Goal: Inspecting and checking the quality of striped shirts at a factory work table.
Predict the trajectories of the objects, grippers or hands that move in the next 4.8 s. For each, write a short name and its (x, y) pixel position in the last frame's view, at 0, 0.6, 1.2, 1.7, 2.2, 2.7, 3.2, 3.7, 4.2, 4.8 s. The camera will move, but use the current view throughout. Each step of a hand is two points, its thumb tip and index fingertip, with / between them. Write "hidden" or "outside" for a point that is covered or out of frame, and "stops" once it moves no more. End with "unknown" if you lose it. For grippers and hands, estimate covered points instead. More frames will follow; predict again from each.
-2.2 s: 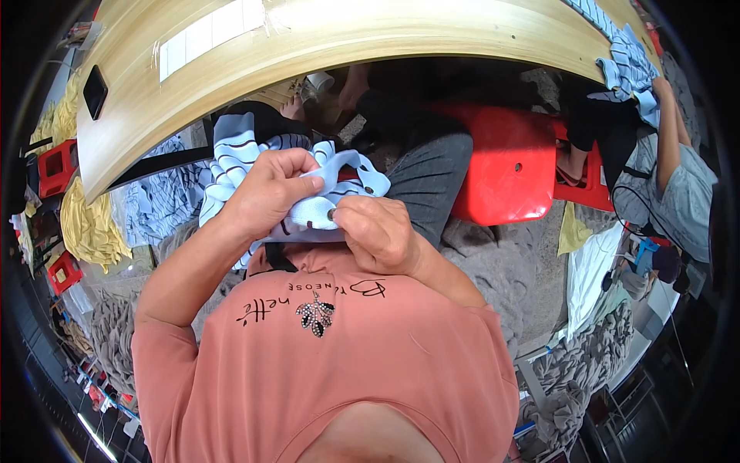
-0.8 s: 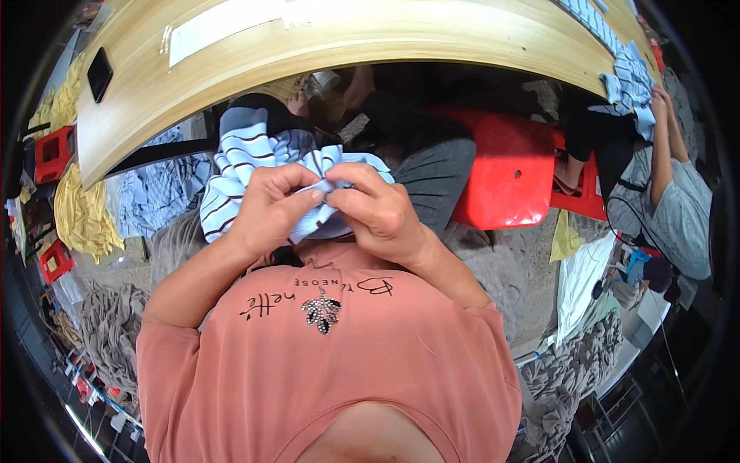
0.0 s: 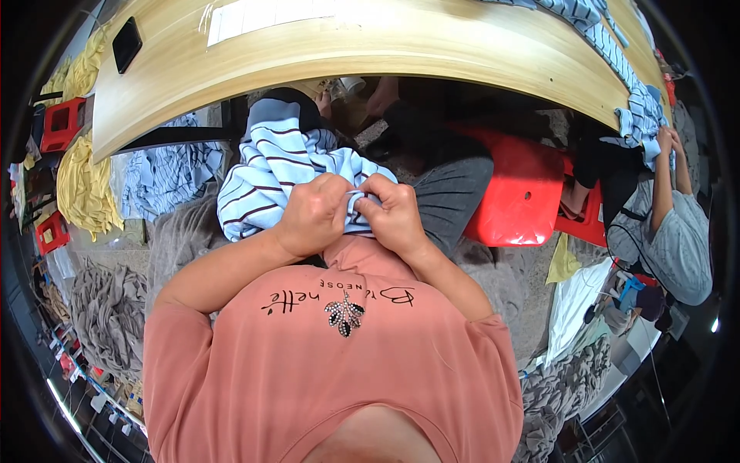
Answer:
light blue striped shirt: (289, 174) (294, 167) (305, 168) (320, 171) (332, 180) (328, 172) (324, 169) (317, 166) (301, 167) (299, 162)
left hand: (346, 194)/(349, 193) (342, 185)/(348, 179) (317, 210)/(313, 192) (354, 195)/(354, 191) (351, 171)/(352, 172) (356, 196)/(353, 201) (353, 205)/(358, 203) (346, 208)/(347, 205) (331, 206)/(334, 202) (329, 187)/(334, 182)
right hand: (360, 202)/(360, 195) (366, 180)/(362, 175) (365, 205)/(346, 189) (377, 217)/(370, 201) (361, 249)/(361, 234) (378, 224)/(376, 211) (375, 227)/(373, 214) (366, 217)/(364, 207) (344, 217)/(340, 202) (348, 184)/(348, 184)

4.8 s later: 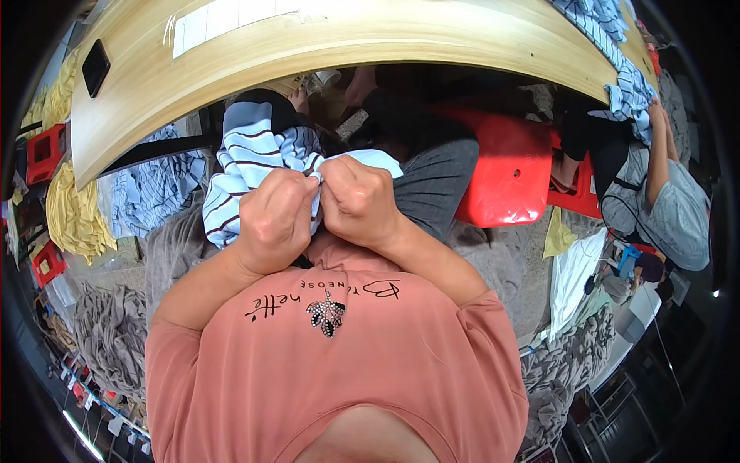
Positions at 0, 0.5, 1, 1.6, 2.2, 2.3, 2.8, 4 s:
light blue striped shirt: (275, 166) (281, 176) (285, 173) (298, 175) (286, 171) (285, 169) (277, 171) (282, 163)
left hand: (308, 188)/(313, 182) (268, 218)/(266, 215) (321, 216)/(313, 215) (324, 180)/(327, 185) (320, 200)/(321, 200) (317, 199)/(318, 200) (311, 209)/(314, 206) (287, 197)/(287, 191)
right hand: (328, 182)/(328, 182) (331, 203)/(320, 191) (332, 250)/(332, 234) (335, 244)/(337, 230) (336, 229)/(334, 210) (338, 215)/(332, 206) (332, 217)/(328, 203) (319, 177)/(310, 169)

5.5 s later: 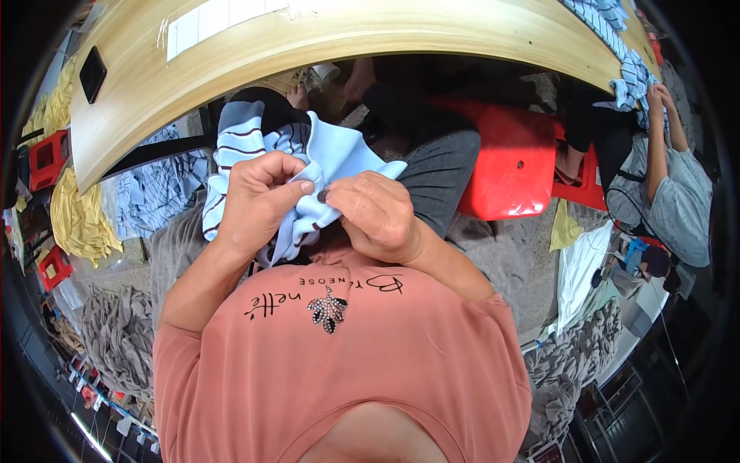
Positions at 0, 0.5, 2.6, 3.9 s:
right hand: (341, 208)/(335, 199) (339, 198)/(326, 190) (332, 179)/(327, 171) (360, 152)/(362, 124)

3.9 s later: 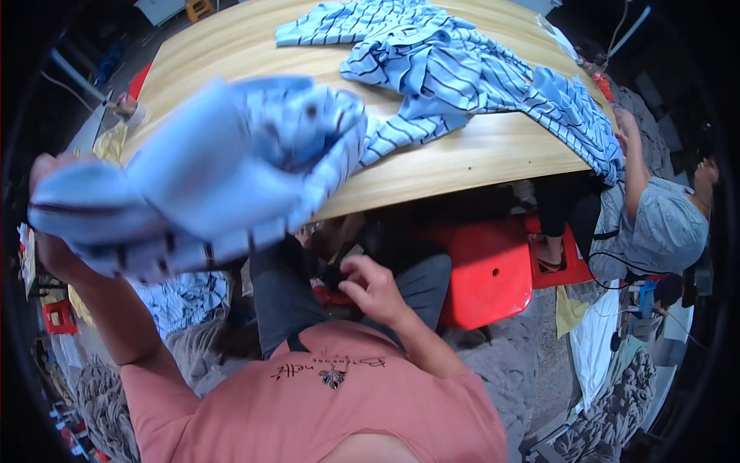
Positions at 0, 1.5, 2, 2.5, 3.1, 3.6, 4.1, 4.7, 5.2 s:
light blue striped shirt: (220, 174) (287, 255) (254, 255) (258, 253) (274, 269) (281, 274) (170, 294) (162, 350) (171, 357)
left hand: (79, 207)/(94, 178) (289, 266)/(285, 242) (227, 257)/(232, 227) (270, 258)/(269, 222) (305, 274)/(306, 239) (288, 279)/(290, 243) (256, 290)/(255, 254) (256, 294)/(251, 255) (248, 292)/(241, 252)
right hand: (344, 288)/(344, 267) (330, 329)/(309, 325) (332, 282)/(337, 258) (292, 315)/(285, 287) (287, 395)/(290, 391) (289, 380)/(277, 370) (306, 304)/(309, 279) (338, 303)/(331, 297) (293, 262)/(262, 241)

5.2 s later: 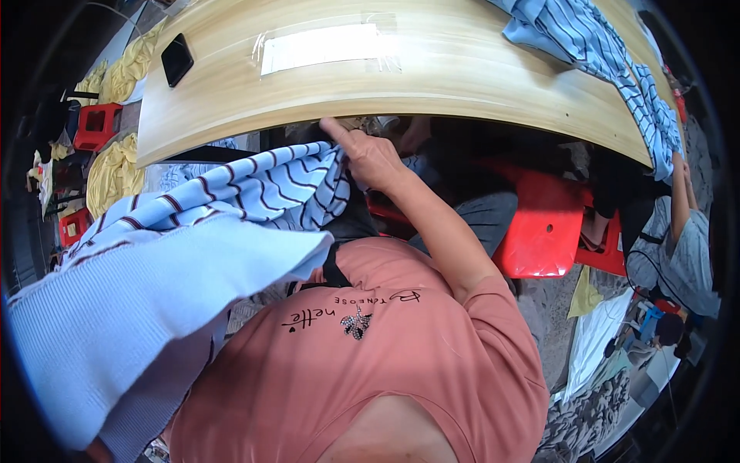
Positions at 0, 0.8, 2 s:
light blue striped shirt: (191, 260) (274, 168) (354, 205)
left hand: (315, 180)/(313, 128) (320, 187)/(313, 134) (261, 198)/(252, 199)
right hand: (356, 159)/(325, 128) (352, 171)/(354, 134) (356, 291)/(361, 283)

